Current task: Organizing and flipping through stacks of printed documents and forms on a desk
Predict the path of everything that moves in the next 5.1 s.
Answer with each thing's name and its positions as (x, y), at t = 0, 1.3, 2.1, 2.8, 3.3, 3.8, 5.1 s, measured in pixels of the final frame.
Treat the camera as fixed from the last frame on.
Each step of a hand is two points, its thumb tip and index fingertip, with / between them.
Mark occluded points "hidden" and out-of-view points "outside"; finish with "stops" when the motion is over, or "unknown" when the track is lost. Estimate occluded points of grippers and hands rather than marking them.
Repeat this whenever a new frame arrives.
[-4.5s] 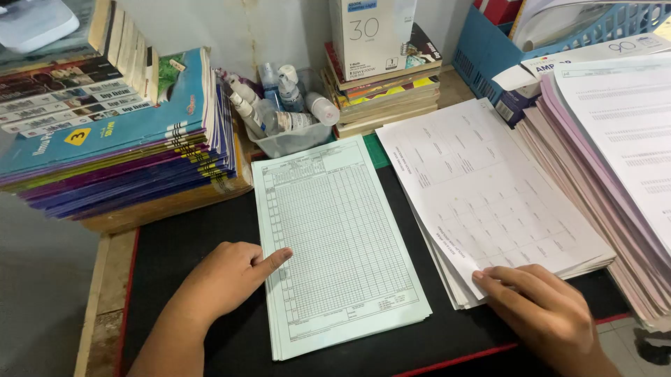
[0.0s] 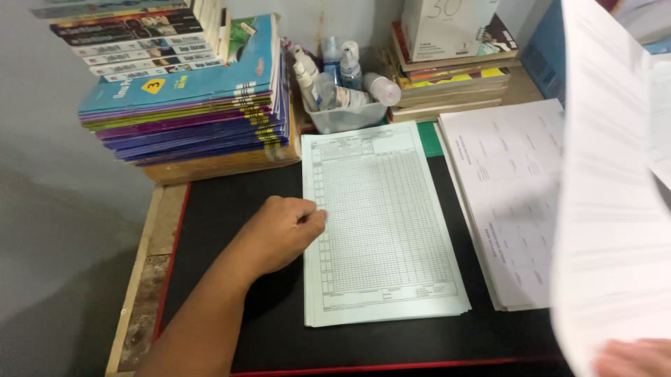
white sheet with rows of text: (613, 199) (366, 223) (366, 232) (380, 225) (383, 212) hidden (543, 188)
left hand: (324, 217)/(297, 236) (322, 214)/(315, 188) (322, 209)/(315, 194) (322, 208)/(314, 184) (323, 206)/(311, 167) (326, 242)/(310, 170) (329, 240)/(313, 171)
right hand: (610, 375)/(600, 368) (366, 326)/(361, 325) (372, 332)/(359, 326) (390, 313)/(377, 299) (448, 290)/(440, 279) unknown

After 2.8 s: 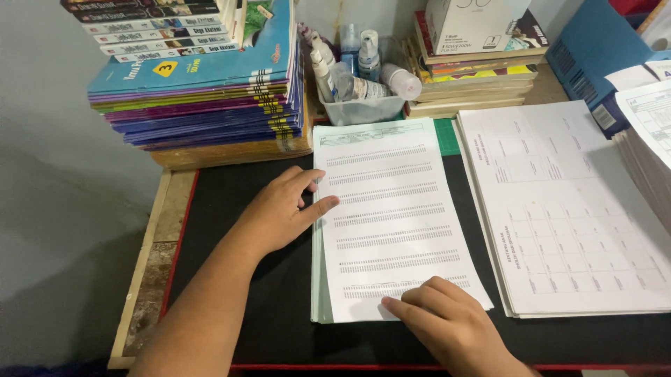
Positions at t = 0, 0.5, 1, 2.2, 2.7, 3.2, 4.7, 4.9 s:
white sheet with rows of text: (396, 225) (401, 212) hidden (568, 194) (554, 190) stops
pale green grid form: (650, 119) (650, 119) (650, 119) (650, 119) (647, 166) (645, 209) (367, 212) (364, 209)
left hand: (334, 204)/(326, 178) (336, 202)/(324, 161) (335, 237)/(322, 163) (340, 236)/(325, 165) (343, 234)/(324, 167) (351, 212)/(338, 168) (323, 189)/(322, 173) (324, 187)/(321, 163)
right hand: (401, 315)/(388, 300) (464, 296)/(458, 284) unknown

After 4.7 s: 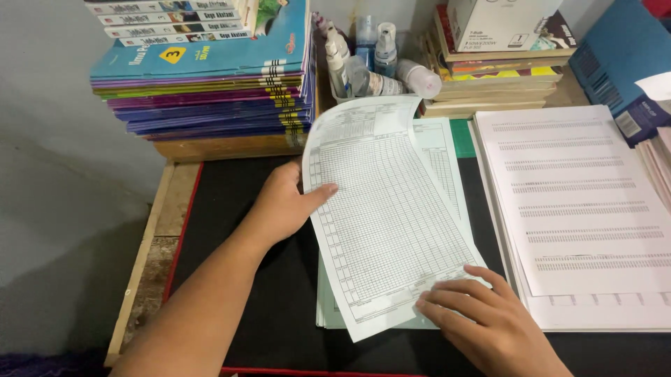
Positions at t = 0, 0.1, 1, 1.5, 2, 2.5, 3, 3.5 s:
pale green grid form: (386, 218) (384, 215) (404, 232) (400, 227) (403, 223) (401, 224) (390, 223) (391, 226)
left hand: (333, 188)/(333, 171) (335, 186)/(332, 161) (340, 180)/(322, 138) (342, 189)/(329, 161) (343, 190)/(334, 162) (339, 185)/(332, 163) (335, 182)/(330, 166) (328, 174)/(325, 168)
right hand: (438, 322)/(419, 308) (432, 333)/(418, 319) (413, 343)/(406, 320) (425, 330)/(409, 323) (421, 329)/(415, 311) (437, 300)/(437, 256) (428, 296)/(428, 255) (408, 340)/(417, 257)

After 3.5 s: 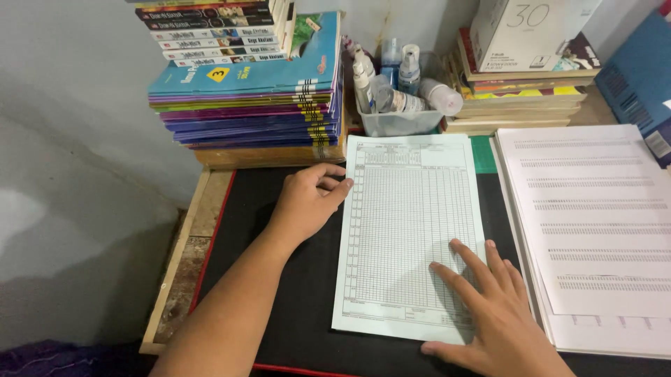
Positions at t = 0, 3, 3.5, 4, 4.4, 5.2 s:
white form with long table: hidden hidden (621, 242) (601, 235) (601, 230) (604, 230)
left hand: (350, 181)/(347, 175) (364, 200)/(366, 189) stops

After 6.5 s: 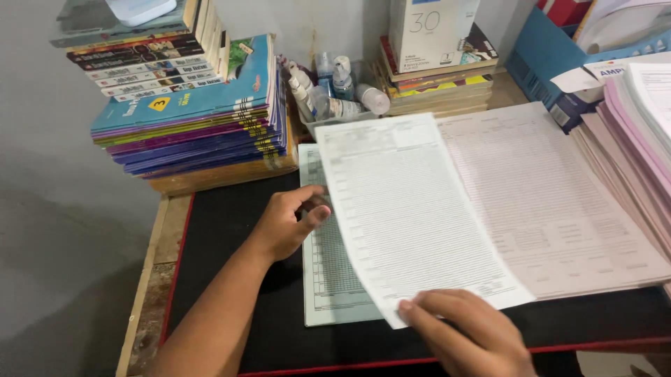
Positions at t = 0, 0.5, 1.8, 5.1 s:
pale green grid form: (411, 218) (370, 228) (368, 226) (375, 221)
left hand: (329, 210)/(335, 195) (318, 202)/(311, 182) (309, 200)/(307, 190) (326, 205)/(326, 195)
right hand: (420, 322)/(404, 309) (394, 328)/(380, 302) (406, 330)/(387, 281) unknown

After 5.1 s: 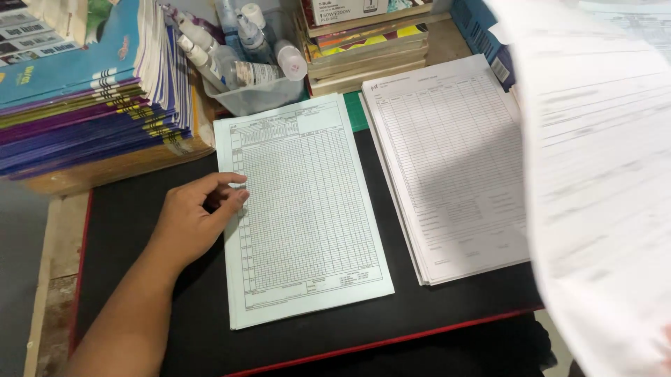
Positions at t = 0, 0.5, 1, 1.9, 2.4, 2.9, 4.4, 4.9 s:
white form with three boxed sections: hidden (443, 169) (460, 159) (428, 173) stops
pale green grid form: hidden (619, 95) (619, 95) hidden hidden (557, 161) (296, 212) (298, 212)
left hand: (243, 194)/(244, 182) (245, 200)/(247, 186) (244, 200)/(247, 187) (242, 198)/(246, 184) (236, 186)/(239, 182) (237, 195)/(240, 188) (250, 215)/(222, 176) (255, 214)/(227, 183)

